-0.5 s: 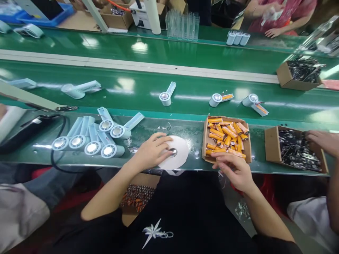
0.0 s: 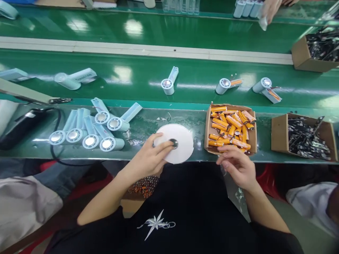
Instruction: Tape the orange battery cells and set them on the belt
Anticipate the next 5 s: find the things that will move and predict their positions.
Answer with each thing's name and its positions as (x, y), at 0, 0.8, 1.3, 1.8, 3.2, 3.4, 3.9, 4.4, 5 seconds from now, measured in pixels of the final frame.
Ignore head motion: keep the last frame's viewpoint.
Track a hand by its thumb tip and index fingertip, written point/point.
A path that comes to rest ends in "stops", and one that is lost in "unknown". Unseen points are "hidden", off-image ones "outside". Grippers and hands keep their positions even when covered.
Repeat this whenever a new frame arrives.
white tape roll: (174, 143) (174, 131) (185, 134) (199, 142) (203, 137) (209, 167) (168, 133) stops
orange battery cell: hidden (230, 149) (231, 138) (242, 148) (260, 138) outside (278, 141) (287, 126) (227, 91)
light blue fan housing: (169, 82) (169, 82) (169, 82) (169, 82) (169, 82) (169, 82) (169, 82) (212, 92) (219, 94)
left hand: (163, 156)/(172, 149) (177, 144)/(177, 137) (181, 147)/(187, 139) (187, 151)/(201, 144) (205, 149)/(210, 140) (200, 167)/(205, 159) (200, 101)/(197, 89) (203, 95)/(206, 96) (212, 90)/(211, 92)
right hand: (220, 161)/(218, 157) (221, 150)/(221, 144) (227, 138)/(222, 139) (250, 142)/(246, 138) (242, 136)/(243, 132) (326, 137)/(319, 133) (263, 141)/(272, 133) (260, 127)/(275, 116) (217, 98)/(216, 89)

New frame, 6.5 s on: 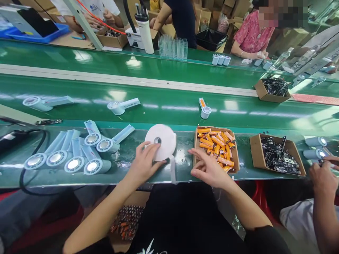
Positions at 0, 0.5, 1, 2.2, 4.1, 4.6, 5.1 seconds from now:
white tape roll: (160, 142) (169, 140) (175, 147) (183, 152) (166, 153) stops
orange battery cell: hidden (206, 142) (210, 140) (206, 153) (219, 113) (197, 104) (201, 108)
light blue fan housing: (123, 106) (123, 106) (123, 106) (123, 106) (184, 108) (190, 110) (192, 110)
left hand: (161, 159)/(161, 147) (172, 155)/(170, 144) (169, 160)/(176, 150) (175, 161)/(186, 154) (179, 113)/(179, 108) (184, 113)/(188, 113) (194, 108)/(195, 108)
right hand: (189, 170)/(187, 157) (197, 147)/(197, 145) (213, 138)/(215, 131) (202, 158)/(206, 147) (216, 115)/(228, 105) (195, 109)/(195, 102) (200, 111)/(199, 107)

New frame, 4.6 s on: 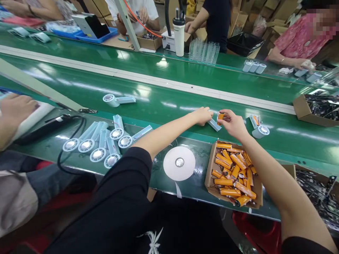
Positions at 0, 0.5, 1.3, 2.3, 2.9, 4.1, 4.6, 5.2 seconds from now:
white tape roll: (179, 163) (179, 163) (179, 163) (181, 166) (190, 169) (197, 175) (198, 174) (201, 185)
orange battery cell: (221, 117) (224, 121) hidden (247, 143) stops
orange battery cell: hidden hidden hidden hidden hidden (240, 190) (228, 198) (239, 175)
light blue fan housing: (212, 123) (216, 122) (220, 119) (242, 132) stops
left hand: (203, 122)/(207, 123) (215, 119)/(216, 118) (220, 117)/(222, 116) (188, 168)/(191, 165) (186, 181)/(186, 174) (187, 187)/(195, 181) (183, 179)/(199, 181) (207, 215)/(211, 196)
right hand: (218, 121)/(218, 113) (221, 123)/(222, 118) (216, 126)/(218, 123) (265, 211)/(256, 212) (188, 226)/(190, 232) (234, 181)/(241, 175) (221, 192)/(224, 177) unknown

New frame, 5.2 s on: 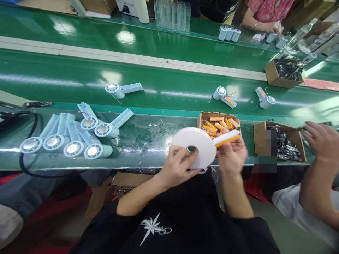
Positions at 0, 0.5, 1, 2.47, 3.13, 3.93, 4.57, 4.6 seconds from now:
white tape roll: (193, 149) (168, 140) (168, 140) (168, 140) (163, 141) (169, 132) (187, 141) (188, 141)
orange battery cell: (222, 128) (229, 114) (235, 101) (205, 93) (224, 92) stops
light blue fan housing: (122, 90) (122, 90) (186, 98) (205, 92) (216, 93) stops
left hand: (201, 172)/(202, 157) (149, 106)/(148, 102) (180, 98)/(182, 101) unknown

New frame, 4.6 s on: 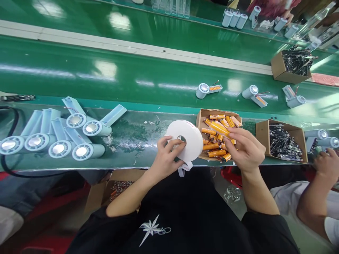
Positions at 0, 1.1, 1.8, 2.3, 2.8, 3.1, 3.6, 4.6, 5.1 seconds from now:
white tape roll: (184, 141) (187, 132) (160, 143) (160, 143) (160, 143) (160, 143) (160, 143) (150, 149) (115, 137)
orange battery cell: (220, 129) (231, 139) (248, 128) (258, 122) (198, 86) (193, 88) (197, 92) (236, 97) (236, 97)
light blue fan housing: (103, 124) (103, 124) (98, 119) (165, 87) (187, 93) (189, 93) (192, 95) (229, 97) (229, 97)
left hand: (180, 154)/(186, 144) (190, 149)/(193, 134) (129, 131)/(125, 122) (163, 96)/(163, 95) (187, 94)/(187, 95) (193, 87)/(193, 91) (198, 87)/(197, 90) (144, 164)/(155, 153) (145, 153)/(141, 139)
right hand: (225, 137)/(225, 135) (221, 135)/(223, 124) unknown

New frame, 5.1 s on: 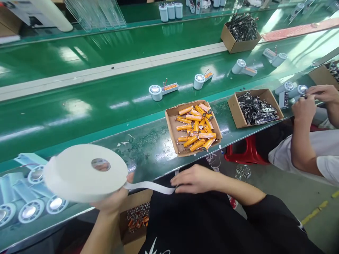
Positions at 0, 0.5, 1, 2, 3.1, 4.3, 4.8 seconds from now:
white tape roll: (87, 171) (134, 164) (171, 160) (171, 155) (165, 160) (141, 154) (141, 154)
orange battery cell: (207, 135) (210, 133) (202, 140) (191, 145) (224, 107) hidden hidden
left hand: (129, 173)/(120, 162) (151, 174)/(142, 164) (166, 172)/(171, 164) (163, 166)/(175, 161) (161, 172)/(165, 163) unknown
right hand: (176, 187)/(173, 184) (215, 135)/(216, 132) (206, 143)/(215, 131) (192, 151)/(187, 144) (224, 111)/(233, 94) unknown

